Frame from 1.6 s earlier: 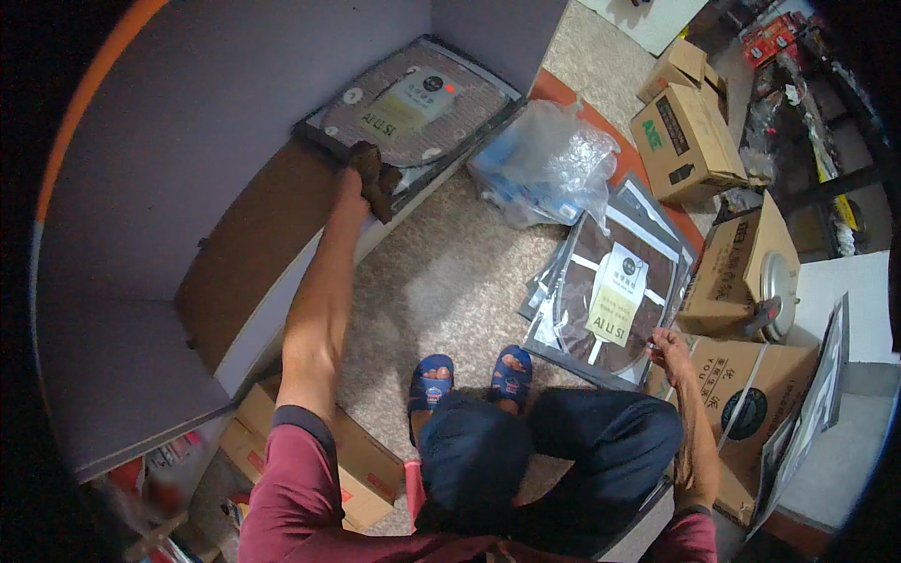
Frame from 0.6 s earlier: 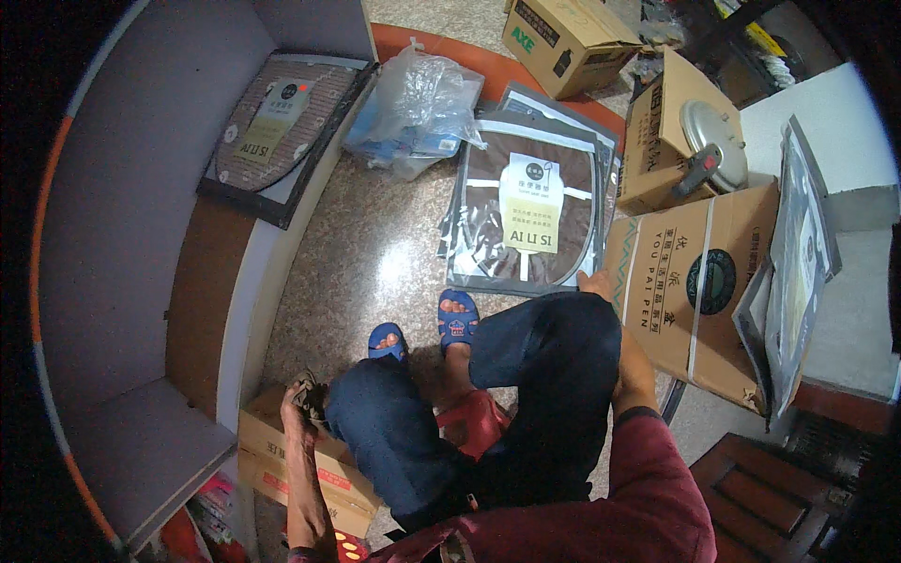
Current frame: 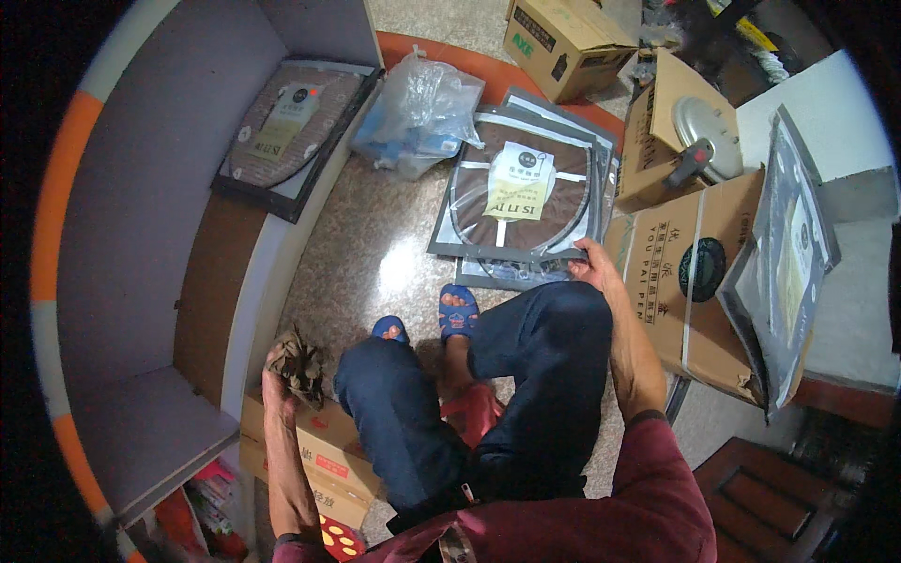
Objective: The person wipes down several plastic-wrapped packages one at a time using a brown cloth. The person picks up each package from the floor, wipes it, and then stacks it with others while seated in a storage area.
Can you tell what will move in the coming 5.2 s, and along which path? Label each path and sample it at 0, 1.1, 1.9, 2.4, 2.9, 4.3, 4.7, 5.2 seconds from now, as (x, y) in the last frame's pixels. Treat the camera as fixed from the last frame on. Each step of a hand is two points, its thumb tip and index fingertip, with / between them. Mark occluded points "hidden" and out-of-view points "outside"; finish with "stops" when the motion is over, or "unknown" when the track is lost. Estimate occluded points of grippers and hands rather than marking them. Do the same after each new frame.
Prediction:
brown cloth: (297, 366) (405, 288) (206, 390) (196, 534) (232, 559) (301, 475) (288, 468) (279, 476)
packaged dark brown toilet seat pad: (520, 187) (486, 203) (329, 274) (262, 430) (207, 481) (288, 472) (282, 465) (284, 475)
left hand: (279, 351)/(291, 345) (386, 254)/(409, 256) (179, 367)/(205, 325) (182, 530)/(190, 508) (214, 557)/(208, 535) (322, 475)/(297, 466) (286, 476)/(282, 474) (275, 491)/(270, 485)
right hand: (577, 243)/(577, 245) (456, 290)/(453, 277) (501, 255)/(476, 244) (394, 283)/(378, 273) (253, 393)/(256, 361) (346, 443)/(350, 436) (346, 441)/(348, 434) (356, 458)/(361, 454)

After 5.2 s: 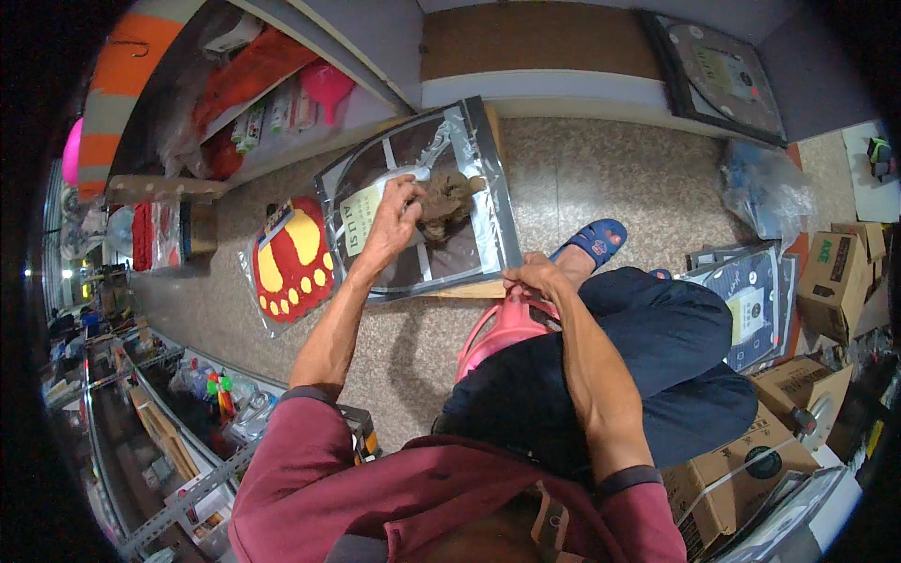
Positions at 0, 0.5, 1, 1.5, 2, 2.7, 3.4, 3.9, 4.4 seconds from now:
brown cloth: (446, 203) (463, 210) (427, 89) (448, 228) (384, 257) (431, 239) (313, 253) (438, 205) (415, 155)
packaged dark brown toilet seat pad: (412, 201) (404, 206) (390, 206) (399, 213) (364, 221) (410, 195) (452, 204) (458, 201) (477, 196)
left hand: (418, 206)/(419, 195) (498, 261)/(512, 239) (425, 101)/(429, 82) (494, 255)/(494, 229) (434, 281)/(428, 256) (465, 277)/(472, 242) (317, 251)/(306, 239) (440, 209)/(443, 186) (436, 173)/(427, 160)
right hand: (503, 276)/(507, 278) (500, 271)/(503, 279) (480, 264)/(486, 270) (502, 277)/(502, 279) (488, 281)/(493, 293) (531, 247)/(543, 258) (551, 256)/(570, 261) (553, 234)/(558, 239) (560, 214)/(567, 229)

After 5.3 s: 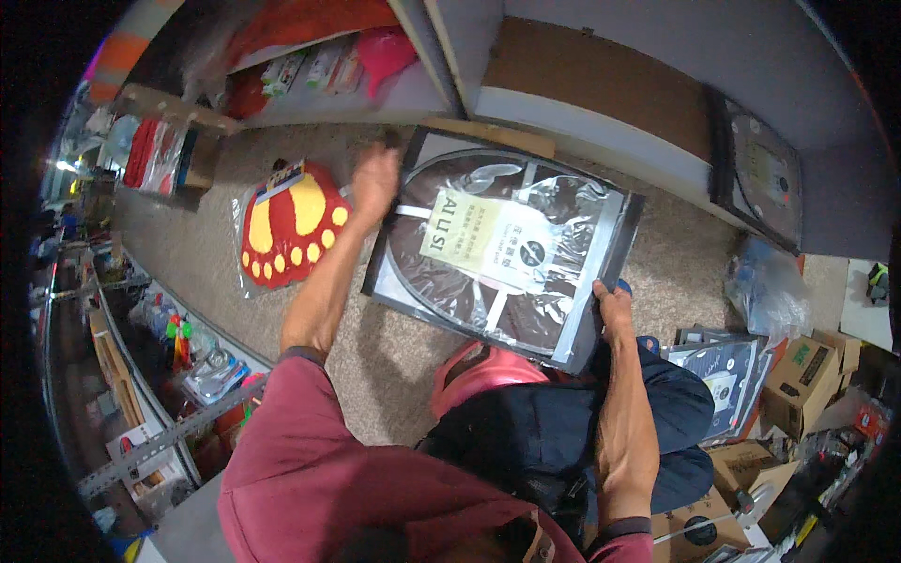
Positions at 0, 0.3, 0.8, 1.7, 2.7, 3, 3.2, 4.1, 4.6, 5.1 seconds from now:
brown cloth: (380, 158) (381, 163) (412, 290) (396, 325) (431, 409) (461, 309) (540, 244) (372, 252) (347, 285) (435, 295)
packaged dark brown toilet seat pad: (500, 242) (480, 250) (485, 249) (512, 265) (445, 293) (451, 287) (424, 281) (424, 289) (422, 292) (452, 273)
left hand: (398, 168)/(394, 152) (384, 192)/(381, 177) (405, 308)/(409, 289) (428, 353)/(425, 340) (446, 388)/(435, 394) (485, 303)/(479, 294) (539, 276)/(546, 257) (377, 223)/(365, 211) (367, 257)/(366, 259) (444, 329)/(421, 287)
right hand: (591, 285)/(588, 292) (581, 281)/(579, 285) (588, 279)/(588, 285) (600, 299)/(598, 295) (518, 293)/(522, 300) (511, 295)/(516, 303) (501, 291)/(507, 303) (511, 271)/(509, 274) (512, 282)/(517, 282) (488, 258)/(493, 255)

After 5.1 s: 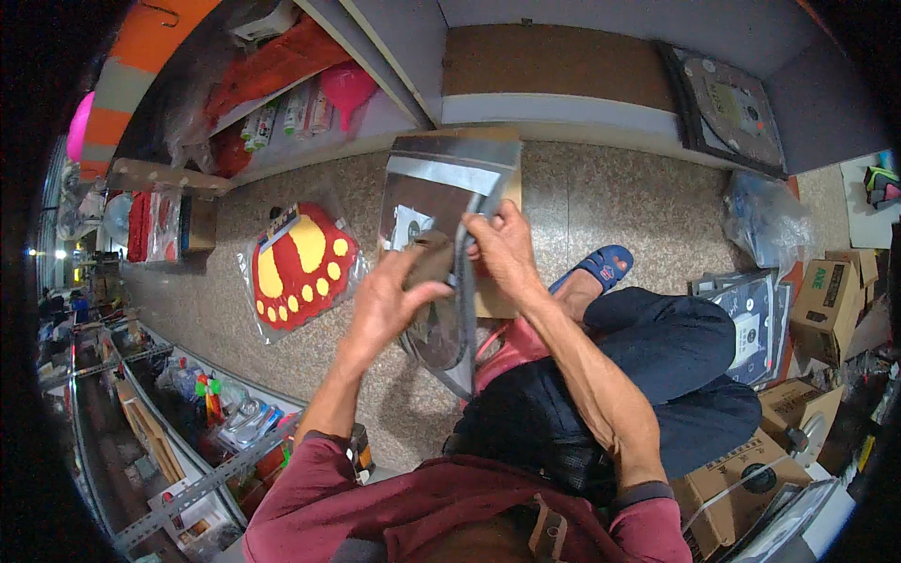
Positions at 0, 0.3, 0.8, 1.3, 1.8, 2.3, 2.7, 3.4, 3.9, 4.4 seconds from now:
brown cloth: (429, 262) (402, 272) (406, 229) (409, 198) (412, 175) (465, 161) (397, 147) (404, 159) (389, 394) (444, 293)
packaged dark brown toilet seat pad: (439, 239) (517, 321) (399, 238) (427, 220) (467, 249) (454, 232) (439, 248) (449, 249) (465, 248) (482, 253)
left hand: (441, 290)/(417, 258) (429, 290)/(411, 260) (280, 215)/(301, 205) (285, 218)/(306, 206) (449, 207)/(439, 192) (464, 174)/(468, 159) (422, 154)/(421, 148) (440, 178)/(440, 172) (391, 394)/(387, 395) (448, 294)/(443, 273)
right hand: (466, 218)/(474, 217) (432, 226)/(446, 220) (539, 211)/(534, 216) (529, 195)/(514, 193) (514, 253)/(518, 255) (514, 246)/(514, 251) (512, 242)/(514, 256) (511, 247)/(511, 256) (529, 232)/(527, 241) (573, 224)/(572, 231)

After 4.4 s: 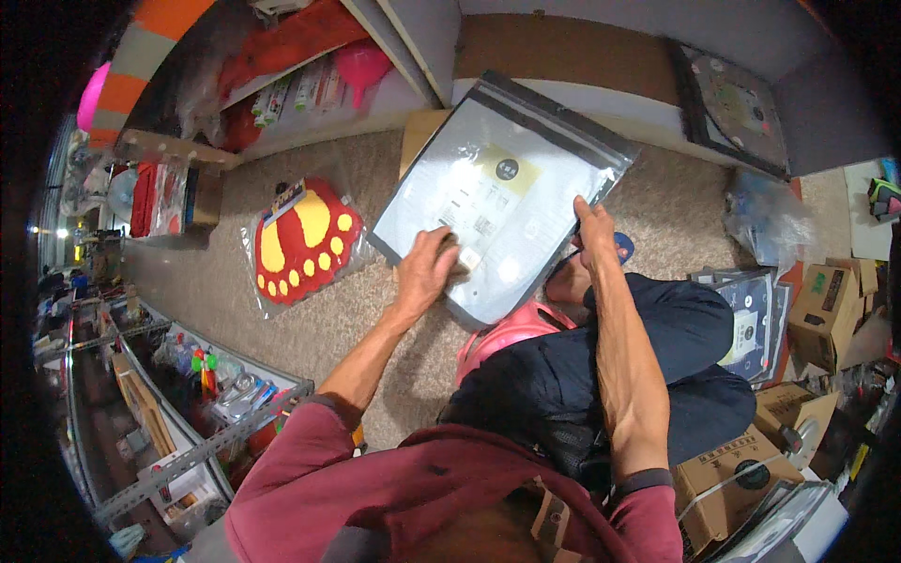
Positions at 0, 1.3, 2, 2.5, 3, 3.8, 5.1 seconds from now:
brown cloth: (450, 256) (466, 237) stops
packaged dark brown toilet seat pad: (496, 200) (706, 152) (738, 129) (737, 103) (725, 101) stops
packaged blue striped toilet seat pad: (743, 327) (743, 327) (743, 327) (743, 327) (733, 337) (730, 317) (661, 137)
left hand: (455, 255)/(452, 234) (643, 153)/(640, 144) (710, 110)/(708, 112) (707, 79)/(703, 72) (671, 199)/(668, 202) (658, 237)/(654, 239) (634, 115)/(624, 107)
right hand: (580, 197)/(578, 205) (833, 149)/(820, 143) (738, 295)/(733, 295) (718, 298)/(714, 300) (724, 386)/(719, 402) (719, 373)/(711, 378) (782, 245)/(773, 229)

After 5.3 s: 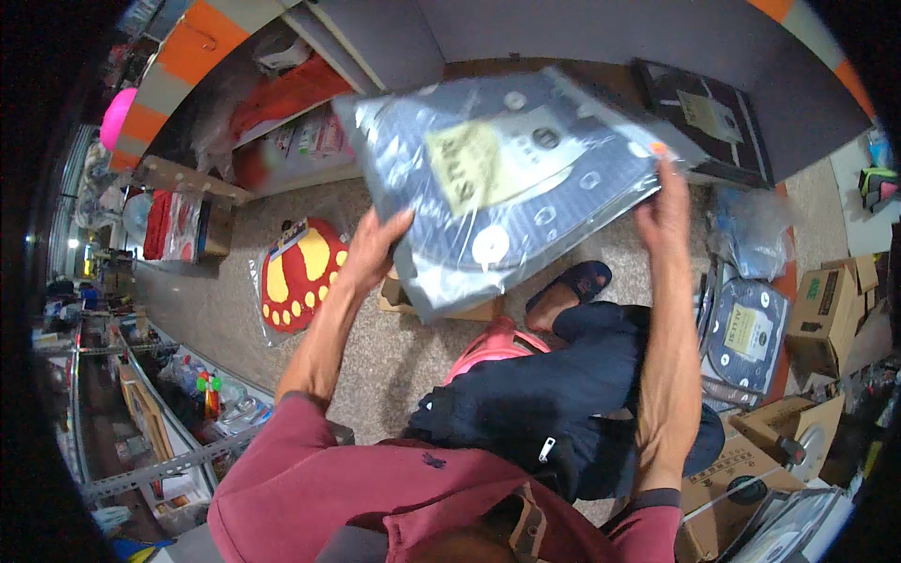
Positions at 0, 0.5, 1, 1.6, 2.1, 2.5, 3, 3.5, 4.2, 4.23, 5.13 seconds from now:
brown cloth: (394, 291) (319, 273) (269, 260) (388, 221) (436, 184) (490, 186) (454, 199) (369, 158) (455, 175) (463, 191) (462, 235)
packaged blue striped toilet seat pad: (507, 172) (474, 228) (458, 223) (402, 258) (418, 235) (423, 235) (417, 253) (410, 258) (420, 265) stops
left hand: (427, 224)/(425, 199) (398, 294)/(396, 271) (255, 270)/(263, 254) (365, 197)/(362, 180) (448, 199)/(440, 187) (492, 210)/(491, 193) (463, 214)/(463, 191) (372, 168)/(370, 156) (462, 194)/(466, 183) (471, 203)/(476, 193) (475, 253)/(478, 237)
right hand: (669, 163)/(658, 152) (562, 212)/(562, 209) (532, 209)/(529, 213) (469, 252)/(476, 257) (477, 245)/(481, 256) (487, 247)/(488, 253) (481, 251)/(487, 257) (469, 253)/(474, 262) (478, 253)/(483, 261) (480, 254)/(485, 263) (487, 252)/(491, 256)

